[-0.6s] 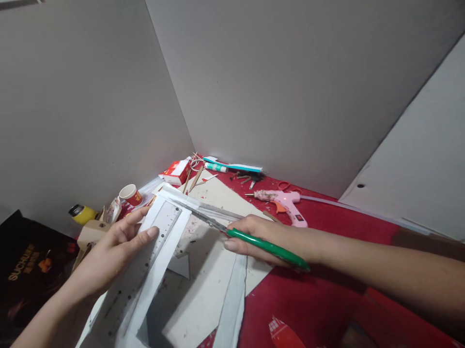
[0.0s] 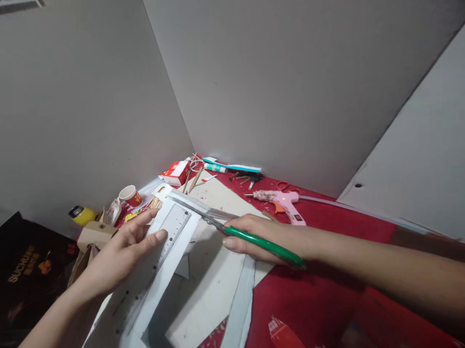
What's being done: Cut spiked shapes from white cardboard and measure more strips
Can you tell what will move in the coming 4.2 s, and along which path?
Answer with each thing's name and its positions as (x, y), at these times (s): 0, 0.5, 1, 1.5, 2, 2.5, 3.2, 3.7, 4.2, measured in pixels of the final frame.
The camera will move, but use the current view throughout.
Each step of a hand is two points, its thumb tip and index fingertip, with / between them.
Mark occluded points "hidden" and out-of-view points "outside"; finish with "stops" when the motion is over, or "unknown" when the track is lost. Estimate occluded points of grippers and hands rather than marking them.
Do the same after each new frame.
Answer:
green and orange scissors: (232, 231) (231, 228) (246, 191) (238, 249) (214, 192) (172, 196) (214, 196) (250, 237) (228, 287)
clear plastic ruler: (151, 266) (150, 264) (100, 215) (135, 249) (106, 234) (151, 201) (173, 227) (192, 248) (192, 248)
large creased white cardboard piece: (142, 309) (141, 310) (150, 229) (166, 250) (155, 276) (179, 286) (142, 298) (137, 307) (154, 310)
left hand: (164, 230)/(163, 208) (163, 229)/(162, 209) (85, 194)/(82, 184) (123, 243)/(120, 238) (86, 220)/(90, 213) (147, 220)/(159, 208) (116, 274)/(131, 253) (107, 282)/(123, 246) (125, 277)/(139, 234)
right hand: (222, 245)/(244, 246) (219, 246)/(246, 242) (237, 184)/(242, 210) (228, 248)/(238, 278) (187, 221)/(197, 214) (153, 231)/(174, 221) (207, 210)/(217, 213) (246, 255)/(248, 243) (225, 314)/(231, 292)

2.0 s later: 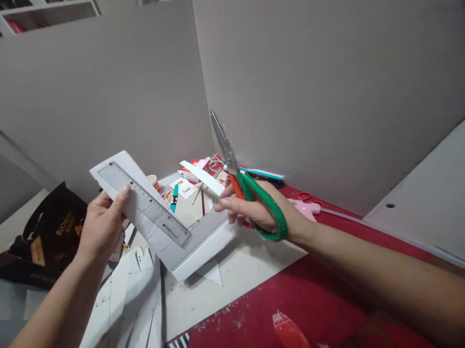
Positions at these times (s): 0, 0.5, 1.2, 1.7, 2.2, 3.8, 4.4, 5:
green and orange scissors: (241, 182) (203, 179) (232, 192) (261, 233) (232, 271) (225, 283) (221, 280) (214, 250)
clear plastic ruler: (144, 203) (183, 182) (200, 206) (215, 227) stops
large creased white cardboard piece: (182, 242) (203, 252) (166, 261) (169, 262) (186, 265) (186, 269) (191, 276) (199, 286)
left hand: (132, 188)/(132, 185) (181, 196)/(187, 190) (146, 237)/(155, 226) (141, 240)/(152, 217) (157, 238)/(167, 210) (161, 242)/(170, 206) (170, 250)/(181, 207) (175, 246)/(177, 209)
right hand: (215, 202)/(222, 200) (184, 206)/(202, 201) (224, 204)/(234, 208) (259, 246)/(262, 237) (235, 288)/(242, 274) (228, 305)/(235, 299) (223, 305)/(229, 297) (214, 257)/(237, 269)

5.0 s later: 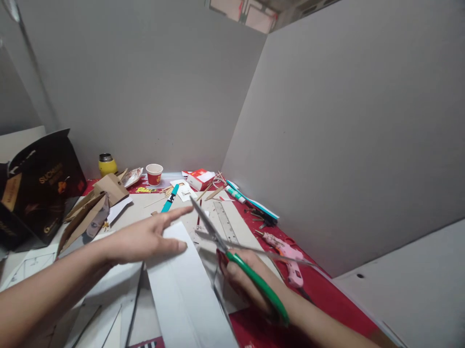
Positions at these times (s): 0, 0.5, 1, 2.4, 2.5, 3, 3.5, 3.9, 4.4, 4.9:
green and orange scissors: (232, 259) (276, 241) (316, 262) (208, 233) stops
clear plastic ruler: (225, 222) (225, 222) (225, 222) (225, 222) (225, 222) (226, 212) (226, 214) (184, 281) (171, 230) (164, 222)
large creased white cardboard piece: (187, 290) (138, 158) (197, 172) (197, 192) stops
rectangular white cardboard strip: (272, 254) (272, 254) (272, 254) (168, 251) (157, 267) (153, 269) (132, 262) (124, 237) (112, 232) (96, 230)
larger white cardboard triangle: hidden (194, 279) (194, 279) (194, 279) (194, 279) (194, 279) (194, 279) (191, 289) hidden hidden
left hand: (188, 241)/(191, 204) (114, 150)/(110, 146) (183, 156)/(166, 137) (144, 198)/(138, 196) (145, 203)/(140, 200) (149, 212)/(146, 214) (126, 211)/(124, 210) (113, 202)/(116, 199) (104, 196)/(109, 191) (94, 193)/(100, 187)
right hand: (225, 265)/(236, 285) (266, 238)/(265, 266) (295, 261)/(302, 276) (211, 240)/(212, 230) (210, 240)/(211, 231) (225, 218)/(226, 213) (223, 229)/(219, 229) (203, 294)/(195, 280) (173, 256)/(174, 242) (159, 229)/(161, 223)

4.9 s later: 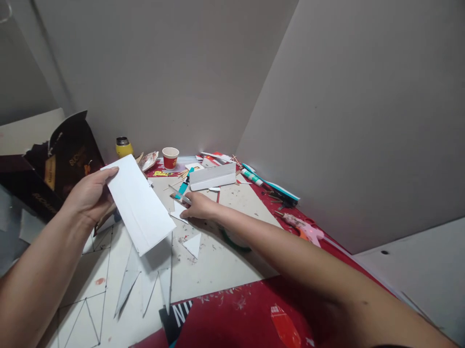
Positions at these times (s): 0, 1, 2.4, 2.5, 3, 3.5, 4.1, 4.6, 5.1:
clear plastic ruler: (185, 202) (193, 228) (300, 284) (387, 297) outside outside (238, 209) (235, 247) (215, 261)
rectangular white cardboard strip: (139, 204) (143, 203) hidden hidden hidden (175, 238) (204, 261) (208, 275) (208, 275)
larger white cardboard triangle: hidden hidden (280, 322) (339, 327) outside hidden hidden hidden hidden
small white cardboard triangle: (193, 246) (200, 243) (262, 311) (316, 314) outside hidden hidden hidden hidden
small white cardboard triangle: (179, 212) hidden (298, 328) (365, 335) outside hidden hidden hidden hidden
right hand: (180, 209)/(181, 203) (207, 252)/(203, 245) outside/(298, 333) outside/(349, 322) outside (456, 347)/(420, 337) (231, 212)/(226, 217) (215, 218)/(213, 216) (201, 237)/(199, 217)

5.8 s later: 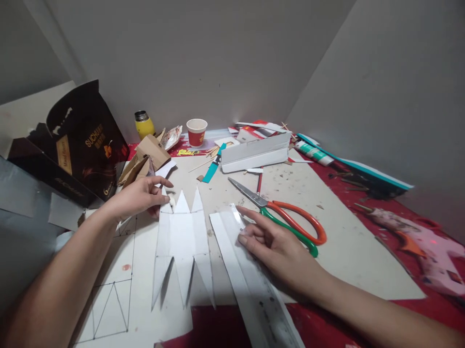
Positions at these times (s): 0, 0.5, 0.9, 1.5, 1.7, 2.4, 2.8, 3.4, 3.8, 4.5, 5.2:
clear plastic ruler: (258, 271) (259, 265) (256, 257) (257, 261) (259, 261) (265, 254) (262, 258) (261, 260) (255, 252) (247, 248) (242, 261)
spiked white cardboard cutout: (183, 237) (194, 237) (193, 238) (183, 252) (183, 249) (195, 244) (195, 244) (199, 243) (200, 246) (200, 248) (202, 242)
left hand: (174, 202)/(176, 191) (177, 208)/(182, 194) (182, 197)/(188, 195) (196, 209)/(193, 206) (194, 205)/(191, 203) (197, 203)/(192, 199) (195, 205)/(191, 200) (196, 205)/(193, 198) (197, 210)/(194, 205) (194, 200)/(194, 206) (200, 206)/(196, 201)
right hand: (240, 234)/(234, 209) (245, 225)/(241, 203) (245, 224)/(240, 202) (246, 225)/(242, 202) (248, 225)/(243, 202) (253, 218)/(250, 197) (251, 220)/(247, 201) (248, 225)/(245, 204) (246, 223)/(242, 203) (241, 224)/(237, 208) (229, 232)/(224, 206)

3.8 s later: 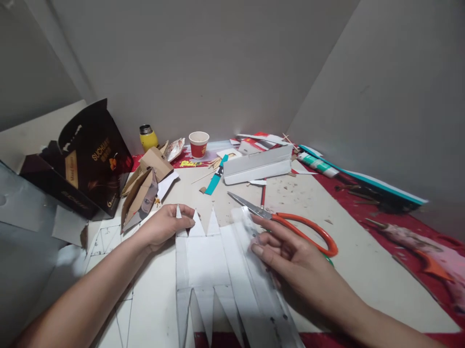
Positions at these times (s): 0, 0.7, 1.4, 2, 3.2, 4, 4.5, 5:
clear plastic ruler: (262, 273) (253, 267) (248, 283) (224, 275) (219, 264) stops
left hand: (200, 224)/(197, 218) (196, 213)/(197, 219) (202, 221)/(199, 215) (202, 223)/(203, 217) stops
right hand: (250, 241)/(246, 217) (246, 241)/(241, 223) (233, 251)/(227, 221) (213, 238)/(209, 214) (215, 239)/(213, 213) (211, 238)/(211, 214) stops

